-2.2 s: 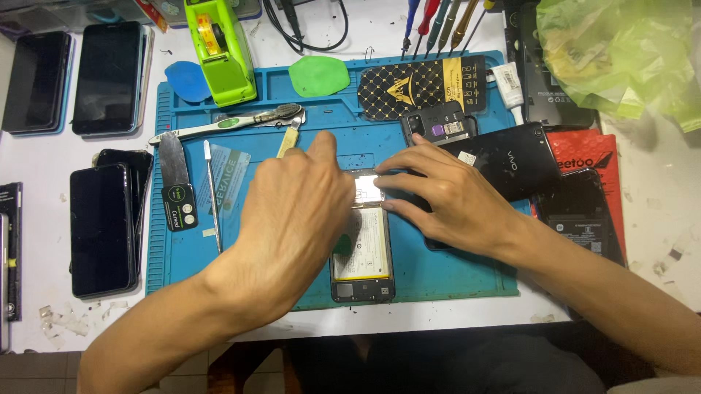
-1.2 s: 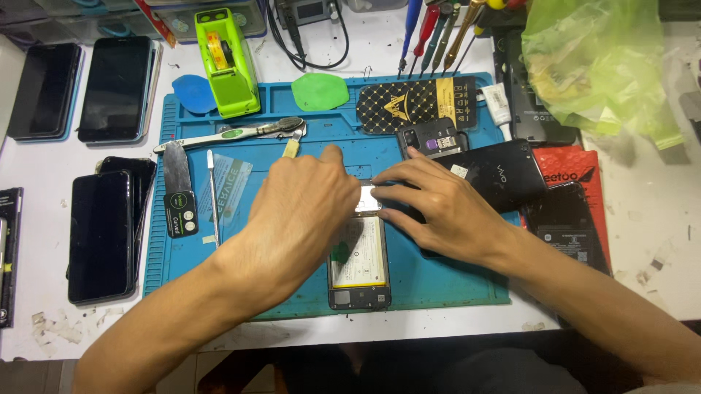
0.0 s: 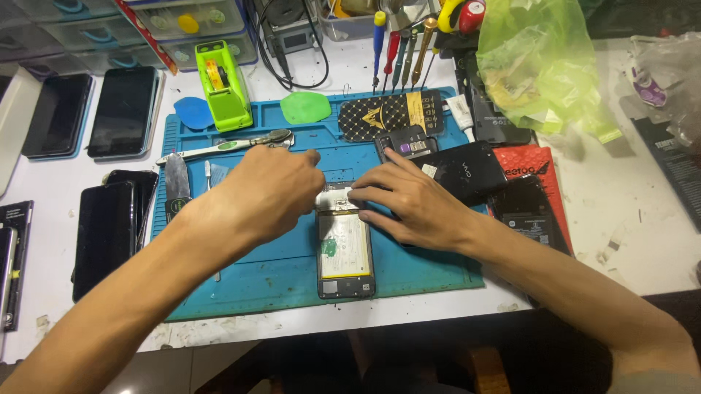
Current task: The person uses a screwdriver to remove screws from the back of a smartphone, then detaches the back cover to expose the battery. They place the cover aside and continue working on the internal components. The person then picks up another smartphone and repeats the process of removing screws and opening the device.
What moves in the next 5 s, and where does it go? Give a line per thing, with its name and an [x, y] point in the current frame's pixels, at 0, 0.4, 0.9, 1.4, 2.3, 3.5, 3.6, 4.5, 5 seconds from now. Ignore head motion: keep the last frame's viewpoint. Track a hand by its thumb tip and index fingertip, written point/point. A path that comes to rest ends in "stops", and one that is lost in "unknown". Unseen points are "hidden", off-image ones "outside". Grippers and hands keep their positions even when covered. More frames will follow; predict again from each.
left hand: [297, 199]/[299, 191] [332, 190]/[322, 190] [340, 198]/[333, 198] [335, 193]/[333, 193] [335, 195]/[332, 196] [331, 197]/[332, 198] [332, 196]/[333, 195] [313, 153]/[324, 168] [325, 156]/[335, 170]
right hand: [360, 215]/[351, 201] [365, 199]/[356, 187] [373, 195]/[367, 192] [374, 188]/[368, 183] [374, 185]/[368, 175] [371, 190]/[364, 187] [372, 192]/[363, 190] [375, 211]/[369, 187] [376, 204]/[377, 184]

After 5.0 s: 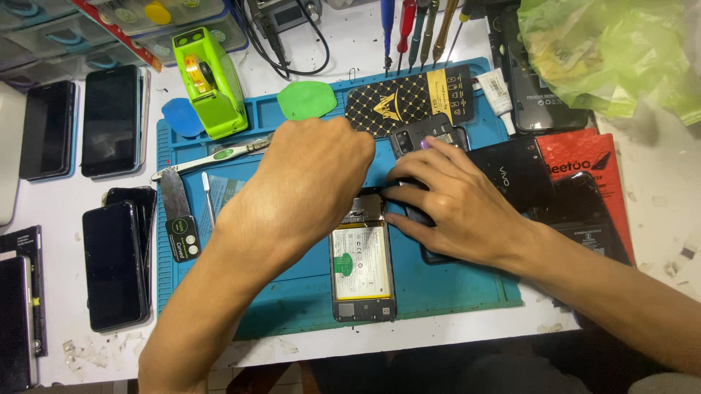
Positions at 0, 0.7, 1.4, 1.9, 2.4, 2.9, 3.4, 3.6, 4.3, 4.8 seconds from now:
left hand: [326, 166]/[339, 182] [354, 174]/[362, 172] [352, 164]/[352, 174] [364, 179]/[357, 176] [331, 190]/[340, 196] [351, 195]/[341, 200] [352, 195]/[347, 197] [347, 189]/[341, 196] [344, 187]/[340, 192] [346, 193]/[337, 198]
right hand: [388, 218]/[389, 194] [381, 242]/[387, 196] [376, 267]/[376, 184] [377, 265]/[381, 187] [375, 263]/[375, 184] [391, 198]/[385, 192] [391, 201]/[388, 197] [394, 201]/[390, 194] [398, 189]/[389, 183] [397, 187]/[391, 182]

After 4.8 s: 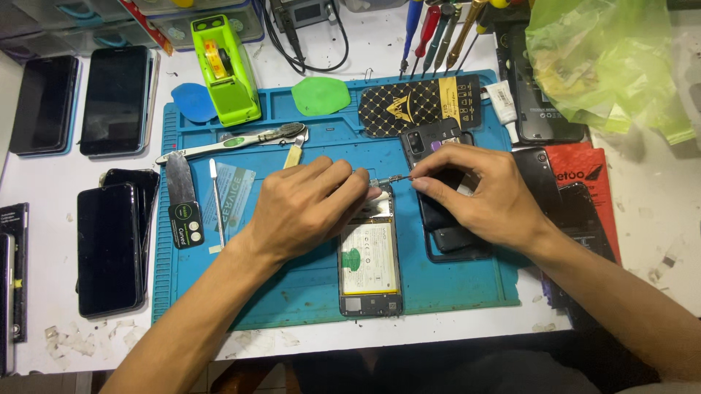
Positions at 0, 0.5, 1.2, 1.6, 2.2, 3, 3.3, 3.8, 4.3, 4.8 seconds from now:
left hand: [370, 180]/[360, 185] [376, 183]/[366, 185] [365, 190]/[354, 194] [339, 171]/[329, 199] [330, 172]/[336, 193] [345, 169]/[351, 180] [354, 191]/[375, 167] [340, 194]/[369, 154] [365, 178]/[376, 178] [371, 180]/[384, 166]
right hand: [418, 178]/[411, 173] [421, 177]/[413, 171] [402, 206]/[398, 183] [420, 184]/[423, 193] [416, 194]/[419, 202] [394, 249]/[395, 193] stops

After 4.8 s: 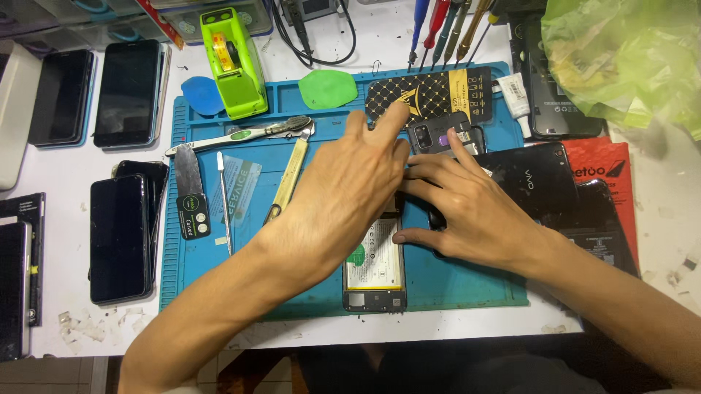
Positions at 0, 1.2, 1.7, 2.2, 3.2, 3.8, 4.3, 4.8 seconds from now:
left hand: [374, 173]/[387, 159] [359, 184]/[395, 175] [348, 183]/[374, 186] [343, 175]/[359, 177] [349, 160]/[363, 178] [302, 174]/[309, 205] [310, 186]/[335, 180] [313, 201]/[342, 168]
right hand: [396, 242]/[401, 186] [409, 207]/[404, 188] [412, 194]/[415, 194] [415, 188]/[417, 185] [416, 184]/[415, 180] [418, 194]/[418, 198] [399, 217]/[399, 200] [395, 241]/[392, 207]

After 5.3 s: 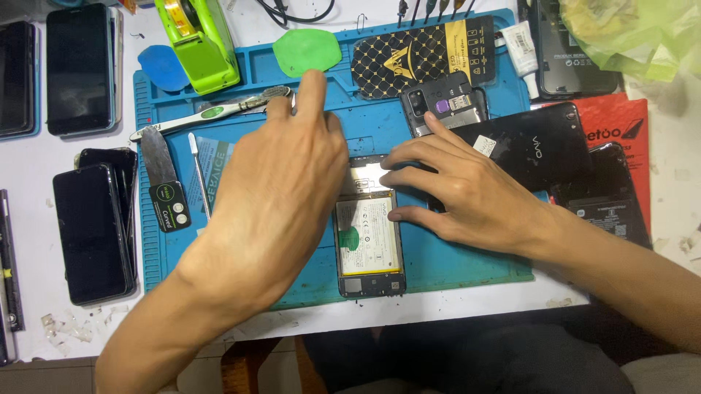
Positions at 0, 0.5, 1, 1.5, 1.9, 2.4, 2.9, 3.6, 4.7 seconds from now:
small silver precision screwdriver: hidden hidden [363, 180] [369, 177] [374, 174] [380, 171] [385, 169] hidden hidden
left hand: [300, 171]/[315, 143] [308, 173]/[325, 148] [291, 175]/[340, 163] [323, 181]/[374, 171] [321, 186]/[368, 173] [316, 178]/[343, 171] [317, 177]/[349, 169] [283, 151]/[300, 177] [301, 149]/[311, 144]
right hand: [388, 218]/[383, 183] [387, 219]/[380, 183] [390, 203]/[385, 165] [396, 190]/[398, 175] [399, 184]/[397, 180] [401, 177]/[403, 169] [404, 173]/[405, 171] [391, 200]/[382, 175] [394, 203]/[384, 184]

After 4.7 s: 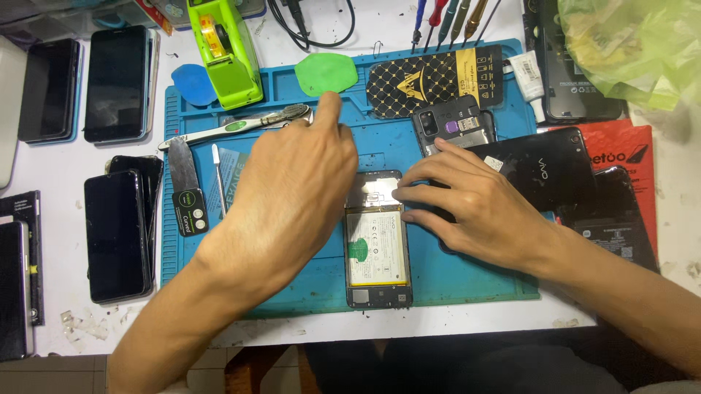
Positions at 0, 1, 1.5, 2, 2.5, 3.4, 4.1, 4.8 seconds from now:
left hand: [318, 163]/[327, 158] [319, 164]/[331, 167] [329, 156]/[331, 170] [335, 158]/[340, 175] [334, 160]/[333, 179] [380, 179]/[364, 176] [383, 175]/[366, 163] [387, 169]/[356, 170]
right hand: [403, 216]/[395, 199] [401, 220]/[397, 199] [397, 221]/[395, 198] [399, 220]/[397, 198] [398, 222]/[398, 198] [412, 189]/[408, 183] [423, 179]/[425, 175] [420, 179]/[417, 178]

